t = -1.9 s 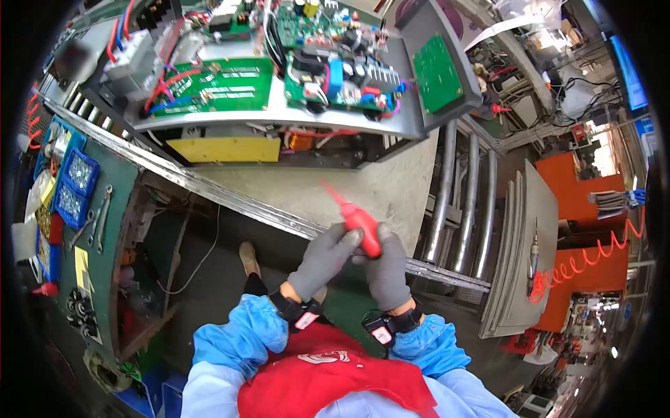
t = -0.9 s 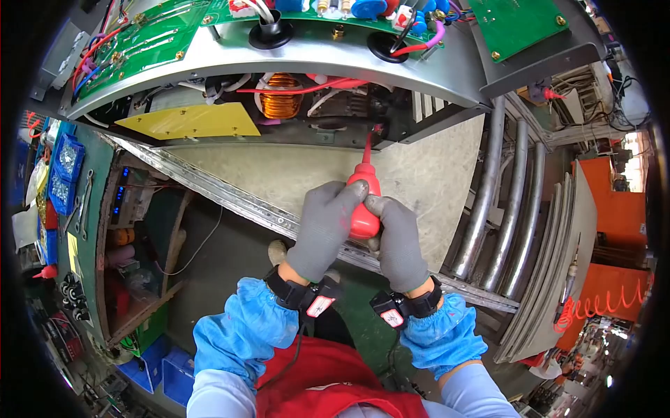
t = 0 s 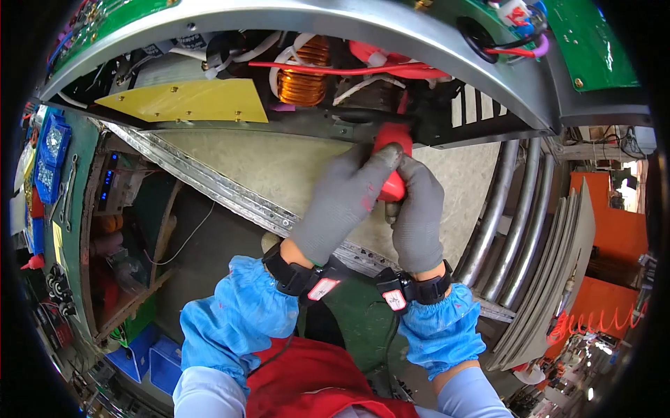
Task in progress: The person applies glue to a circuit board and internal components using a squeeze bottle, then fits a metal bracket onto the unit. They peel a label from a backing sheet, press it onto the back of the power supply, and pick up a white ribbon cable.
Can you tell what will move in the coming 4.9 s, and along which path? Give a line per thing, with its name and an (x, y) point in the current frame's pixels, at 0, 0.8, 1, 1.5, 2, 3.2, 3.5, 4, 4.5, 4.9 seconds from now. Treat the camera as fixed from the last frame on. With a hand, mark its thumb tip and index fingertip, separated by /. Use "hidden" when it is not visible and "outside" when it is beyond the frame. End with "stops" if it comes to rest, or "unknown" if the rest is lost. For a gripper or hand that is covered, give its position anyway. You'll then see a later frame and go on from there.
red glue squeeze bottle: (393, 155) (387, 147) (387, 153) (185, 287) (106, 145) (121, 109) (116, 113) (128, 276) (61, 144) (66, 138)
left hand: (392, 150)/(390, 163) (386, 125)/(393, 137) (386, 136)/(393, 155) (194, 306)/(212, 296) (91, 161)/(124, 179) (119, 140)/(130, 130) (100, 136)/(132, 158) (130, 294)/(147, 272) (59, 157)/(55, 152) unknown
right hand: (405, 164)/(385, 169) (404, 140)/(387, 155) (403, 151)/(385, 168) (202, 305)/(221, 299) (101, 148)/(123, 170) (115, 131)/(126, 128) (118, 133)/(131, 125) (152, 296)/(172, 287) unknown

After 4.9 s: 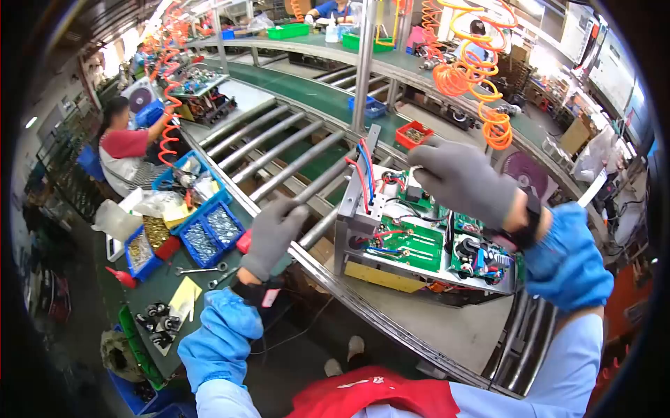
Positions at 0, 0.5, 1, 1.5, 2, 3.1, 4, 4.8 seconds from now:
gray metal end panel bracket: (356, 188) (360, 180) (350, 174) (353, 173) (354, 176) (357, 171) (355, 171) (357, 180)
left hand: (304, 211)/(299, 208) (375, 156)/(352, 171) (390, 153)/(380, 157) (381, 165)/(375, 171) (389, 169)/(383, 167) (391, 171)/(380, 169) (395, 191)/(376, 161) (395, 189)/(371, 162)
right hand: (421, 173)/(416, 165) (379, 148)/(376, 140) (398, 147)/(390, 140) (388, 155)/(388, 149) (392, 149)/(396, 138) (387, 157)/(388, 149) (408, 173)/(399, 165) (392, 169)/(383, 161)

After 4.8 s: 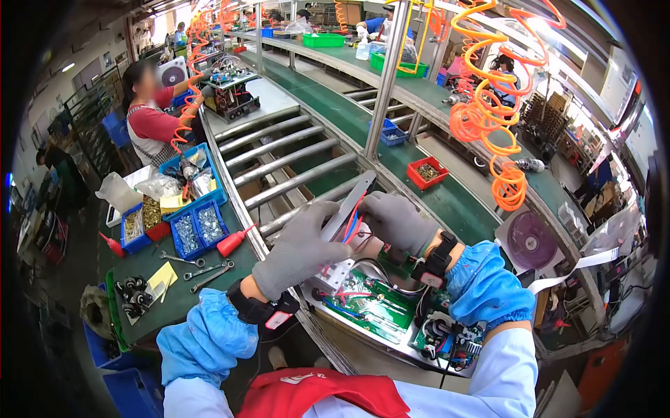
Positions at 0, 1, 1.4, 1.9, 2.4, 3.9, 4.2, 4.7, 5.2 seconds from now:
gray metal end panel bracket: (343, 214) (329, 230) (344, 245) (343, 240) (318, 231) (329, 227) (331, 223) (332, 225) (343, 224)
left hand: (348, 249)/(336, 209) (215, 264)/(216, 263) (214, 234)/(211, 233) (209, 222)/(208, 223) (300, 178)/(304, 164) (301, 225)/(305, 220) (310, 226)/(319, 232) (307, 218)/(313, 209) (336, 213)/(345, 197)
right hand: (367, 218)/(359, 208) (377, 217)/(377, 209) (369, 211)/(374, 211) (374, 210)/(380, 210) (358, 195)/(355, 192) (366, 198)/(365, 201) (363, 197)/(372, 202) (376, 186)/(380, 186) (347, 217)/(347, 210)

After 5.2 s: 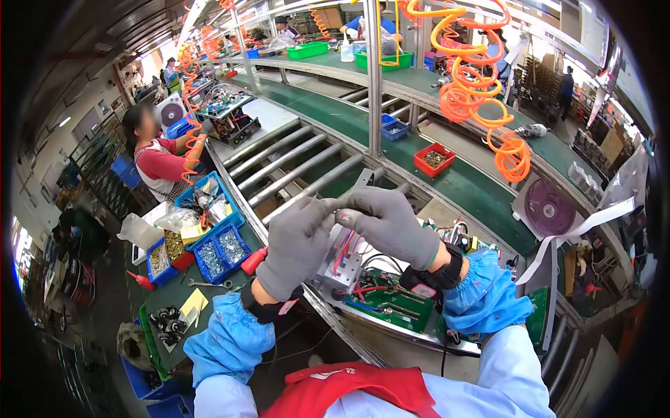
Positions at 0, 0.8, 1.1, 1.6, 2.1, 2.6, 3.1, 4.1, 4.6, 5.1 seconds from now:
gray metal end panel bracket: (340, 225) (338, 228) (338, 229) (333, 235) (335, 235) (336, 230) (340, 232) (341, 239) (343, 240) (344, 233)
left hand: (331, 216)/(337, 200) (318, 225)/(321, 222) (320, 225)/(324, 220) (322, 216)/(320, 204) (331, 211)/(331, 203) (316, 237)/(317, 234) (318, 245)/(317, 241) (214, 258)/(213, 255) (206, 253)/(205, 254) (262, 207)/(273, 200)
right hand: (342, 218)/(343, 212) (364, 204)/(367, 206) (361, 203)/(367, 209) (359, 201)/(364, 197) (363, 202)/(366, 203) (361, 209)/(366, 208) (360, 207)/(363, 207) (356, 208)/(361, 212) (360, 209)/(361, 214) (372, 200)/(371, 198)

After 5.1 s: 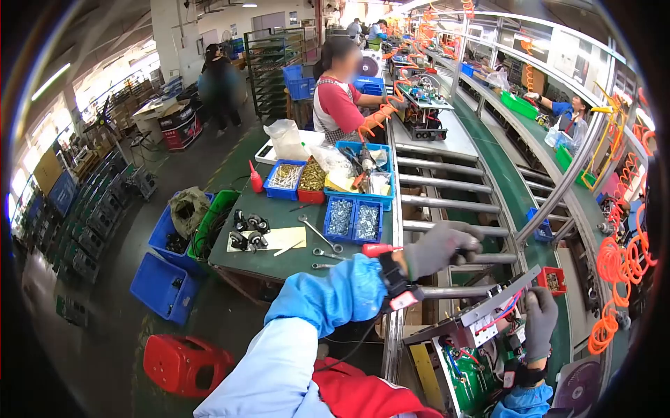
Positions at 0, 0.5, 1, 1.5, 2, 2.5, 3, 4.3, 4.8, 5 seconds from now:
gray metal end panel bracket: (492, 303) (489, 333) (502, 306) (496, 297) (495, 299) (498, 296) (498, 298) (500, 301) (495, 293) (495, 296)
left hand: (474, 240)/(480, 240) (534, 294)/(535, 283) (512, 273)/(516, 267) (471, 277)/(473, 283) (473, 284)/(482, 288) (478, 282)/(484, 280) (480, 283)/(484, 278) (482, 270)/(484, 268) (469, 282)/(475, 287) (476, 283)/(480, 282)
right hand: (532, 297)/(530, 293) (550, 301)/(530, 297) (547, 298)/(538, 294) (517, 298)/(518, 295) (516, 294)/(514, 294) (514, 297)/(511, 295) (517, 294)/(516, 293) (538, 295)/(533, 293) (519, 291)/(519, 289) (520, 288)/(514, 291)

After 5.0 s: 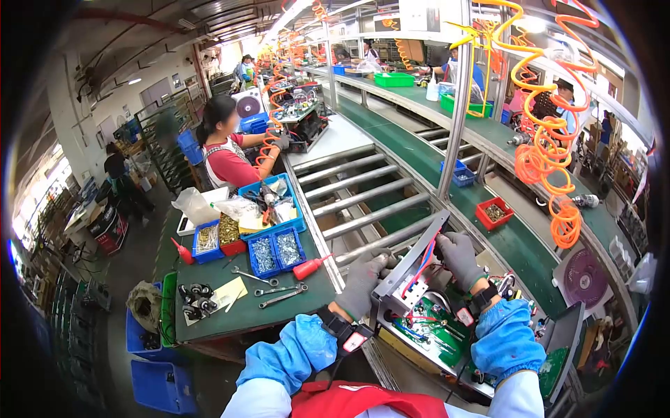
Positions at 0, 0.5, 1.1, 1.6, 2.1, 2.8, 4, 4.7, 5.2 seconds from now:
silver pneumatic screwdriver: (586, 201) (586, 201) (586, 201) (586, 201) (586, 201) (586, 201) (586, 201) (578, 204) (568, 207)
left hand: (384, 254)/(389, 252) (386, 255)/(390, 250) (397, 239)/(398, 232) (421, 255)/(428, 234) (392, 261)/(399, 258) (393, 262)/(400, 259) (336, 252)/(340, 245) (404, 282)/(407, 270) (401, 279)/(406, 265)
right hand: (437, 237)/(434, 243) (439, 237)/(435, 244) (449, 229)/(443, 228) (441, 239)/(424, 239) (443, 238)/(444, 236) (443, 232)/(440, 236) (439, 243)/(442, 241) (546, 190)/(549, 187) (574, 228)/(574, 240)

